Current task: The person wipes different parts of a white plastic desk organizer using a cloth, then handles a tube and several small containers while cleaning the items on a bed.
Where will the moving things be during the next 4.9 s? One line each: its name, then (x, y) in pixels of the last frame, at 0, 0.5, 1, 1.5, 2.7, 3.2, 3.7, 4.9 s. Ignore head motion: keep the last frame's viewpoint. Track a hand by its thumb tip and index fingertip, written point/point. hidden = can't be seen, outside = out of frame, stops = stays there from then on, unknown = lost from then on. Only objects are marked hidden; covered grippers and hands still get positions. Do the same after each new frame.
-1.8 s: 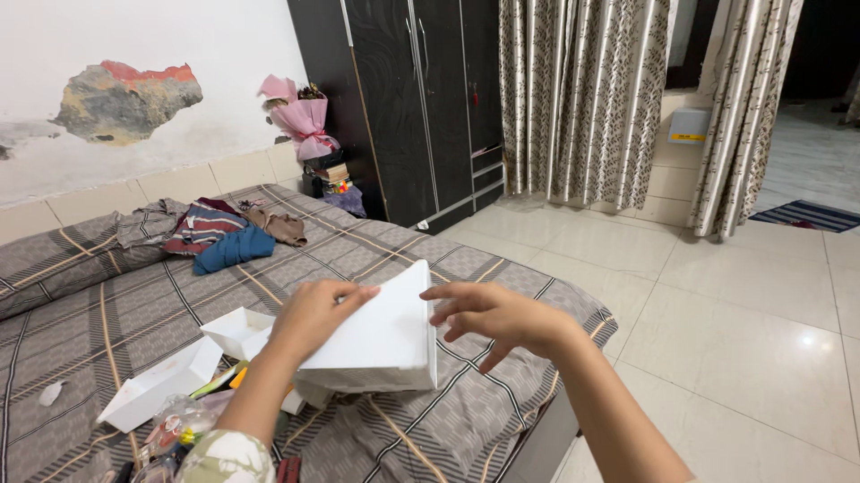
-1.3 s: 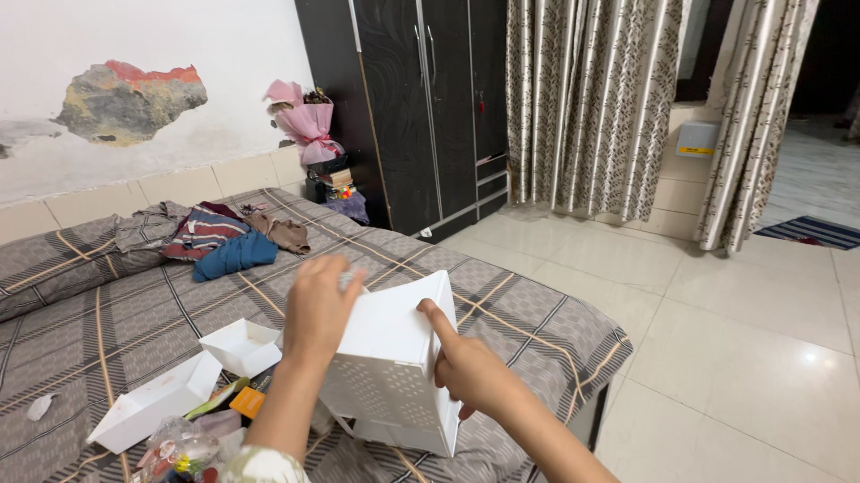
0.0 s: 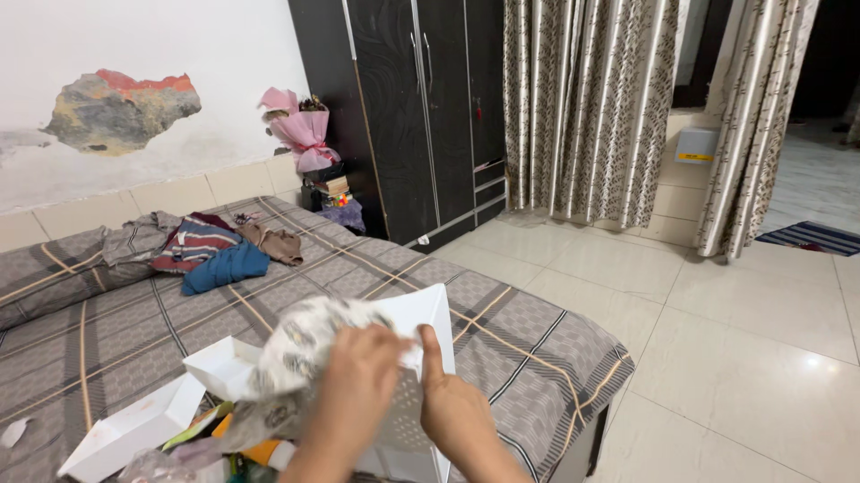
white plastic desk organizer: (407, 378) (392, 378) (388, 388) (399, 391) (380, 385) (411, 370) (395, 390) (399, 406)
patterned white cleaning cloth: (298, 356) (276, 369) (342, 306) (359, 310) outside outside outside (225, 317)
left hand: (379, 349)/(390, 337) (370, 311)/(379, 302) (440, 303)/(438, 271) (409, 303)/(404, 279) (321, 359)/(293, 296) (389, 404)/(355, 321) (457, 435)/(448, 442) (264, 306)/(254, 287)
right hand: (444, 402)/(437, 327) (445, 398)/(440, 323) (440, 387)/(445, 320) (442, 389)/(442, 313) (434, 399)/(423, 319) (485, 401)/(451, 344) (475, 438)/(423, 413) (426, 427)/(416, 428)

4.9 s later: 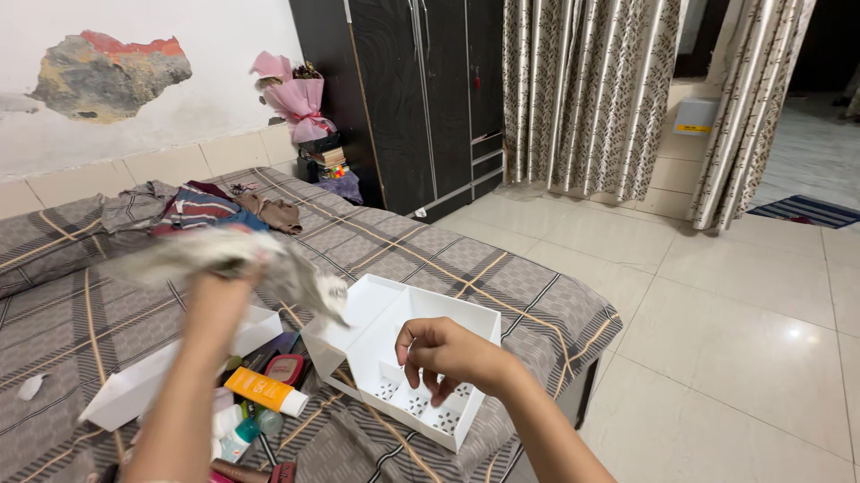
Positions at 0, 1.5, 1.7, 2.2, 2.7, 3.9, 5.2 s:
patterned white cleaning cloth: (228, 262) (383, 350) (395, 365) (457, 369) (456, 375) (352, 392) (393, 385)
left hand: (261, 259)/(251, 242) (439, 375)/(425, 377) (452, 370)/(452, 369) (452, 373)/(449, 370) (450, 374)/(450, 363) (399, 396)/(383, 404) (450, 403)/(423, 400)
right hand: (414, 363)/(405, 364) (495, 383)/(486, 376) (504, 378)/(492, 371) (487, 376)/(478, 362) (483, 412)/(474, 384) (483, 453)/(454, 434) (467, 430)/(467, 419)

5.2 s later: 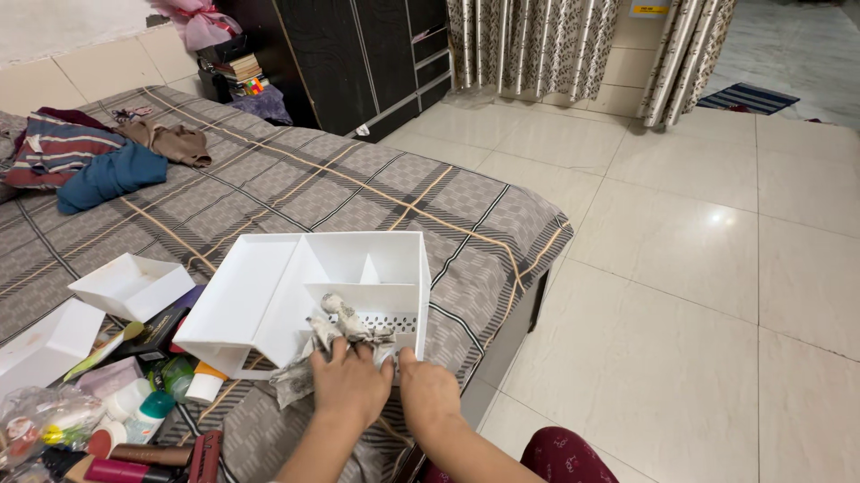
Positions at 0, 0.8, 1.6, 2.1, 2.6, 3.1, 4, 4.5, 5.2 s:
white plastic desk organizer: (316, 302) (306, 303) (303, 310) (312, 308) (323, 302) (310, 309) (304, 310) (305, 314) (302, 318)
patterned white cleaning cloth: (327, 342) (315, 348) (325, 327) (336, 330) (284, 319) (291, 367) (296, 375) (329, 360) (349, 374)
left hand: (390, 358)/(361, 356) (388, 364)/(357, 373) (361, 358)/(342, 340) (373, 365)/(365, 358) (266, 293)/(241, 279) (382, 366)/(362, 356) (383, 362)/(359, 363) (306, 319)/(313, 319) (399, 354)/(393, 361)
right hand: (414, 379)/(413, 368) (413, 388)/(410, 370) (411, 389)/(407, 376) (418, 392)/(413, 380) (415, 383)/(409, 374) (416, 387)/(406, 379) (421, 390)/(410, 381) (418, 397)/(410, 385) (409, 372)/(407, 338)

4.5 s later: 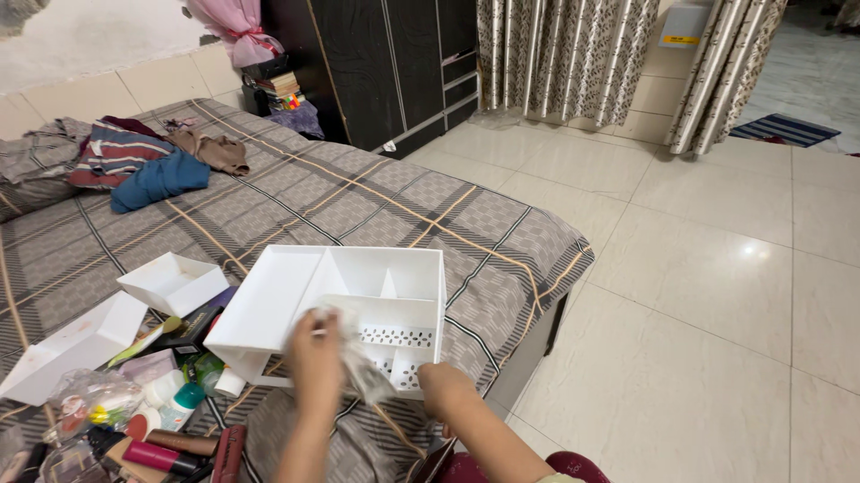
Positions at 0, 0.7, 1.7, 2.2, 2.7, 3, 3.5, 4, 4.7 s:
patterned white cleaning cloth: (356, 360) (373, 375) (270, 359) (290, 382) (294, 376) (344, 389) (278, 419) (323, 437) (258, 385)
left hand: (337, 319)/(343, 321) (421, 359)/(414, 367) (357, 357)/(340, 347) (354, 371)/(354, 367) (351, 359)/(353, 354) (357, 361)/(362, 352) (380, 386)/(338, 359) (342, 387)/(337, 371) (199, 329)/(195, 308)
right hand: (437, 403)/(430, 391) (431, 376)/(429, 345) (380, 376)/(390, 321) (371, 374)/(364, 307) (388, 352)/(402, 284) (415, 301)/(396, 250) (374, 330)/(367, 300) (394, 347)/(379, 320) (365, 329)/(345, 304)

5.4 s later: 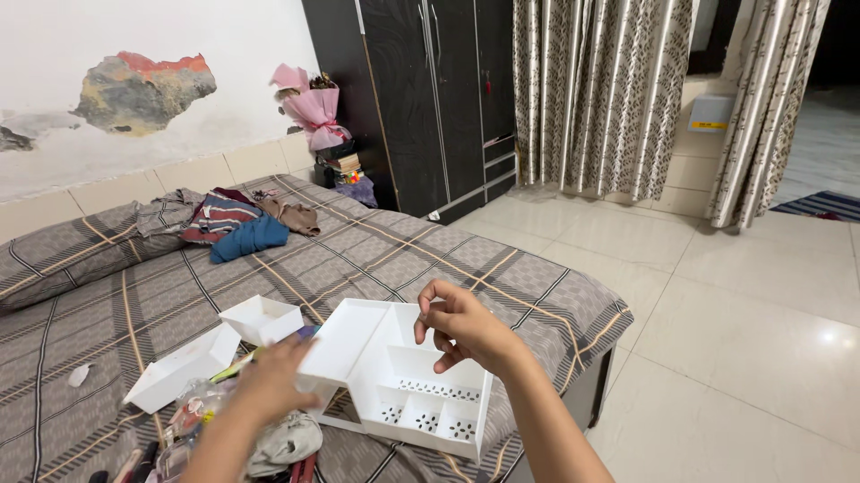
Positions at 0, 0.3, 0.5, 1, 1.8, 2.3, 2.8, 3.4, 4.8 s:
white plastic desk organizer: (392, 372) (395, 371) (399, 369) (413, 351) (420, 335) stops
white plastic drawer: (261, 319) (261, 319) (261, 319) (261, 319) (261, 319) (261, 319) (255, 294) (311, 437) (339, 445)
left hand: (320, 403)/(315, 335) (357, 387)/(343, 378) (373, 386)/(367, 377) (374, 368)/(364, 365) (306, 357)/(289, 332) (272, 353)/(260, 323) (273, 326)/(265, 321) (327, 473)/(313, 464) (281, 443)/(289, 427)
right hand: (423, 319)/(424, 314) (440, 314)/(446, 314) (441, 318)/(445, 318) (429, 308)/(434, 297) (390, 321)/(379, 309) (361, 303)/(350, 307) (392, 295)/(374, 297) (400, 313)/(395, 315) (421, 326)/(408, 313)

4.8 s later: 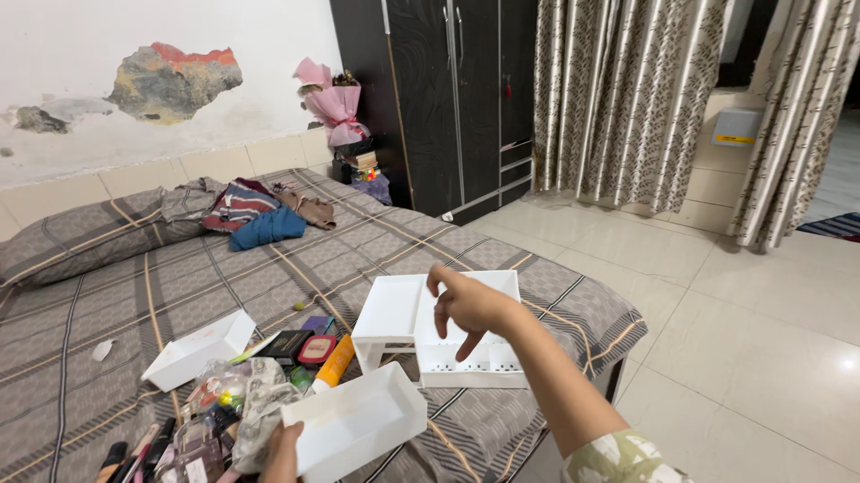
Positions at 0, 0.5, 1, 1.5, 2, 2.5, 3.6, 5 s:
white plastic drawer: (355, 421) (359, 393) (367, 388) (377, 381) (381, 362) (385, 343) stops
white plastic drawer: (200, 349) (200, 349) (200, 349) (200, 349) (200, 349) (200, 349) (211, 340) (333, 444)
left hand: (301, 415)/(308, 402) (332, 419)/(298, 424) (351, 419)/(333, 423) (375, 405)/(350, 408) (360, 394)/(346, 390) (377, 363)/(363, 356) (197, 359)/(182, 336) (278, 438)/(261, 430)
right hand: (444, 309)/(433, 296) (464, 299)/(457, 284) (466, 292)/(460, 284) (479, 296)/(468, 293) (447, 305)/(449, 286) (450, 308)/(445, 292) (319, 331)/(303, 337) (394, 325)/(379, 306)

